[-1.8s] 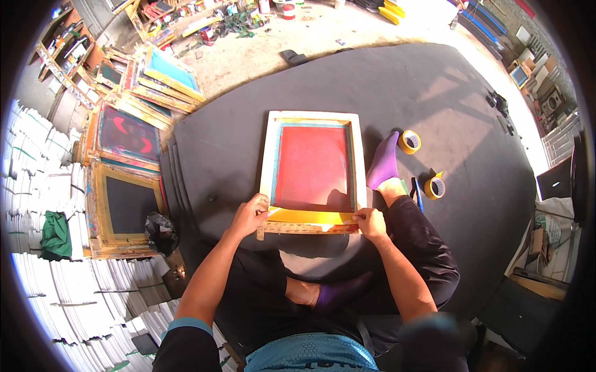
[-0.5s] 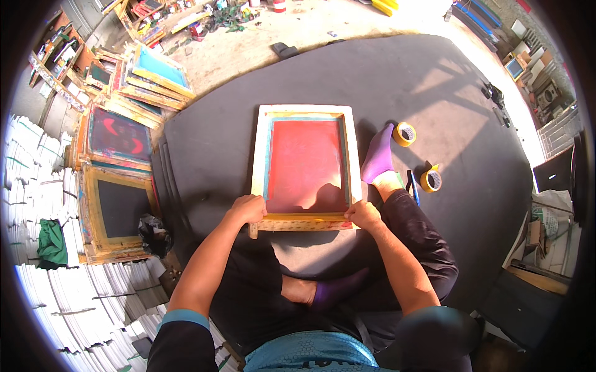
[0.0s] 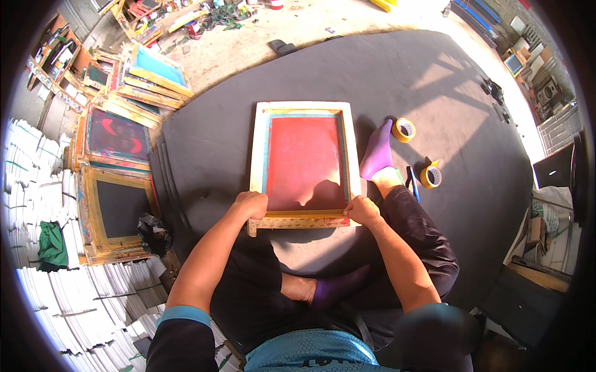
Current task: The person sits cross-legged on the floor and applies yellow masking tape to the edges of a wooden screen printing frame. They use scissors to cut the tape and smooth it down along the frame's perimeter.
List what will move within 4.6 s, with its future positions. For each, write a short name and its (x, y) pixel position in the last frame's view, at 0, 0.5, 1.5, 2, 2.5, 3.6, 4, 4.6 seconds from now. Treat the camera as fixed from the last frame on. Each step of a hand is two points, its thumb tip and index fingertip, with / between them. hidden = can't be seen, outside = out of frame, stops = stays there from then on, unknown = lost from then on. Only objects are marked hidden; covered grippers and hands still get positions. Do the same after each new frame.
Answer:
left hand: (257, 210)/(259, 210) (258, 209)/(260, 208) (262, 212)/(260, 205) (268, 230)/(265, 218) (264, 230)/(263, 219) (285, 227)/(283, 214) (262, 221)/(267, 218) (263, 224)/(261, 223)
right hand: (347, 213)/(347, 211) (348, 211)/(348, 208) (346, 204)/(353, 205) (340, 222)/(340, 206) (341, 218)/(328, 201) (341, 226)/(339, 212) (348, 217)/(350, 210) (351, 223)/(349, 213)

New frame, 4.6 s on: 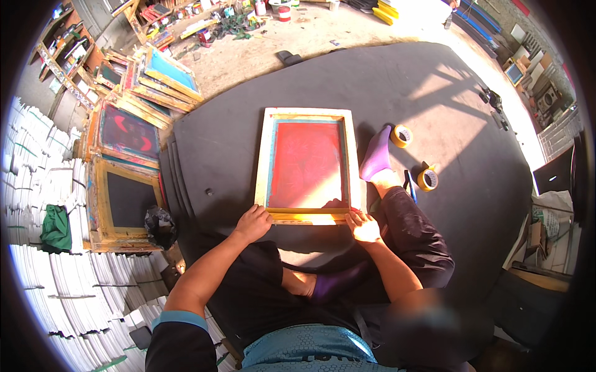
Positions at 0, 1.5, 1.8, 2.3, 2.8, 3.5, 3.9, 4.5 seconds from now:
left hand: (266, 221)/(265, 220) (310, 248)/(299, 217) (322, 246)/(322, 217) (324, 246)/(327, 220) (319, 246)/(325, 222) (322, 239)/(326, 216) (321, 239)/(327, 217) (316, 248)/(318, 225)
right hand: (351, 223)/(349, 213) (331, 235)/(336, 213) (336, 239)/(338, 218) (337, 241)/(339, 222) (339, 230)/(344, 218) (344, 225)/(354, 218) (362, 225)/(369, 222) (396, 206)/(410, 204)

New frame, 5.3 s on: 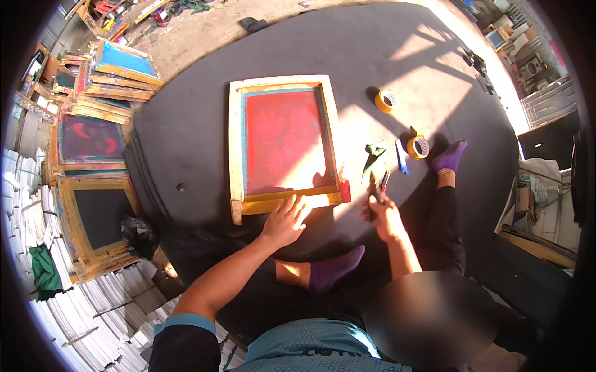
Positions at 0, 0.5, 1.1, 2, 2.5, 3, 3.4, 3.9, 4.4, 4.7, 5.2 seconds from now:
black-handled pliers: (376, 193) (329, 226) (326, 222) (306, 224) (217, 203) (224, 204) (228, 206) (296, 225) (326, 220) stops
left hand: (304, 227)/(306, 206) (312, 225)/(314, 202) (317, 225)/(316, 206) (298, 213)/(300, 211) (207, 195)/(211, 193) (207, 190)/(207, 196) (215, 191)/(213, 194) (280, 206)/(274, 200) (304, 223)/(312, 203) (308, 223)/(315, 203) (308, 224)/(315, 202)
right hand: (375, 196)/(371, 191) (328, 229)/(323, 230) (320, 230)/(319, 231) (301, 242)/(308, 239) (213, 213)/(227, 220) (219, 213)/(235, 218) (224, 215)/(240, 217) (292, 230)/(289, 227) (320, 220)/(318, 225) (321, 220)/(320, 226) (327, 215)/(324, 224)

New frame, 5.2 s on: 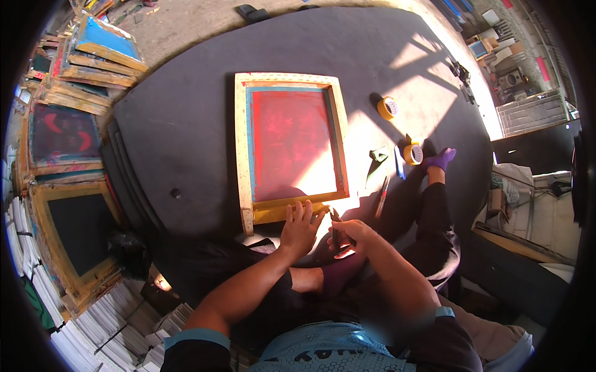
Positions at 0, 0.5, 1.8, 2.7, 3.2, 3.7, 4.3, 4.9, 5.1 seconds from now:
black-handled pliers: (336, 226) (342, 227) (336, 229) (294, 236) (211, 233) (258, 212) (358, 188) (362, 196) (362, 196)
left hand: (314, 232)/(321, 210) (312, 235)/(322, 213) (311, 234)/(317, 214) (278, 219)/(279, 224) (132, 243)/(135, 246) (175, 220)/(173, 228) (322, 235)/(322, 205) (311, 238)/(307, 208) (312, 236)/(308, 207)
right hand: (333, 222)/(329, 231) (334, 216)/(331, 227) (329, 233)/(330, 234) (294, 251)/(290, 233) (212, 247)/(207, 230) (255, 222)/(256, 212) (355, 190)/(367, 187) (330, 212)/(341, 194) (325, 217)/(334, 197)

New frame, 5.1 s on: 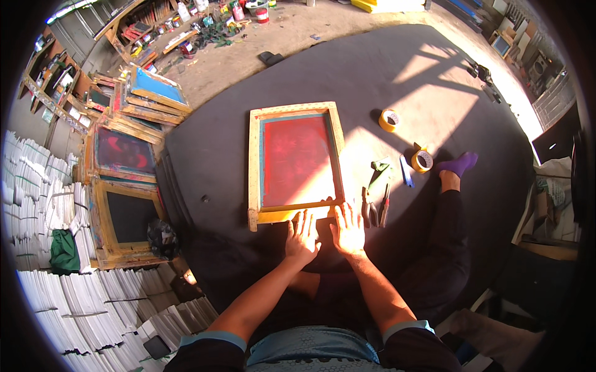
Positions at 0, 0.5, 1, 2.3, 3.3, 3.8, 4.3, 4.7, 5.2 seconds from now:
strip of yellow tape: (298, 214) (298, 214) (298, 214) (298, 214) (265, 189) stops
left hand: (319, 244)/(313, 215) (314, 237)/(307, 210) (313, 232)/(308, 209) (290, 235)/(276, 212) (252, 171)/(236, 159) (232, 178)/(218, 180) (234, 170)/(226, 179) (234, 167)/(216, 177) (235, 170)/(229, 164)
right hand: (331, 226)/(338, 207) (319, 230)/(322, 210) (319, 228)/(321, 209) (345, 222)/(353, 207) (311, 213)/(317, 206) (324, 196)/(321, 172) stops

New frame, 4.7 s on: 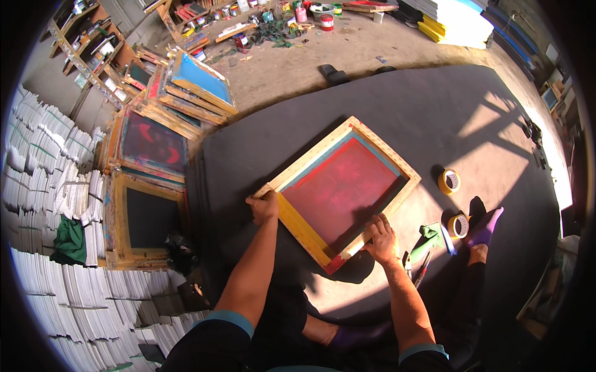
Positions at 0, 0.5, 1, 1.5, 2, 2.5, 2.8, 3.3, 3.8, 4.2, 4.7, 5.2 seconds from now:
wooden screen printing frame with red mesh: (340, 192) (341, 193) (340, 193) (341, 194) (339, 200) (343, 212) stops
yellow tape roll with loose end: (458, 225) (458, 225) (458, 225) (458, 225) (458, 225) (458, 225) (458, 226) (405, 255) (383, 279) (380, 283) (381, 302) (387, 299)
strip of yellow tape: (301, 230) (299, 231) (297, 230) (296, 231) (299, 242) (325, 270) (329, 268) stops
left hand: (274, 192)/(252, 197) (275, 199)/(269, 190) (276, 206)/(271, 194) (273, 205)/(273, 193) (264, 204)/(263, 196) (293, 245)/(285, 236) (357, 252)/(352, 243) (377, 238)/(388, 244) (359, 254)/(360, 254) (354, 267)/(355, 262) (331, 276)/(329, 276) (295, 260)/(292, 261)
right hand: (363, 248)/(369, 224) (362, 248)/(366, 225) (363, 248)/(365, 225) (364, 251)/(366, 227) (361, 241)/(388, 224) (417, 235)/(429, 228) (443, 226)/(450, 221) (415, 261)/(413, 255) (398, 287)/(398, 278) (381, 296)/(387, 281) (378, 309)/(379, 294) (377, 307)/(386, 290)

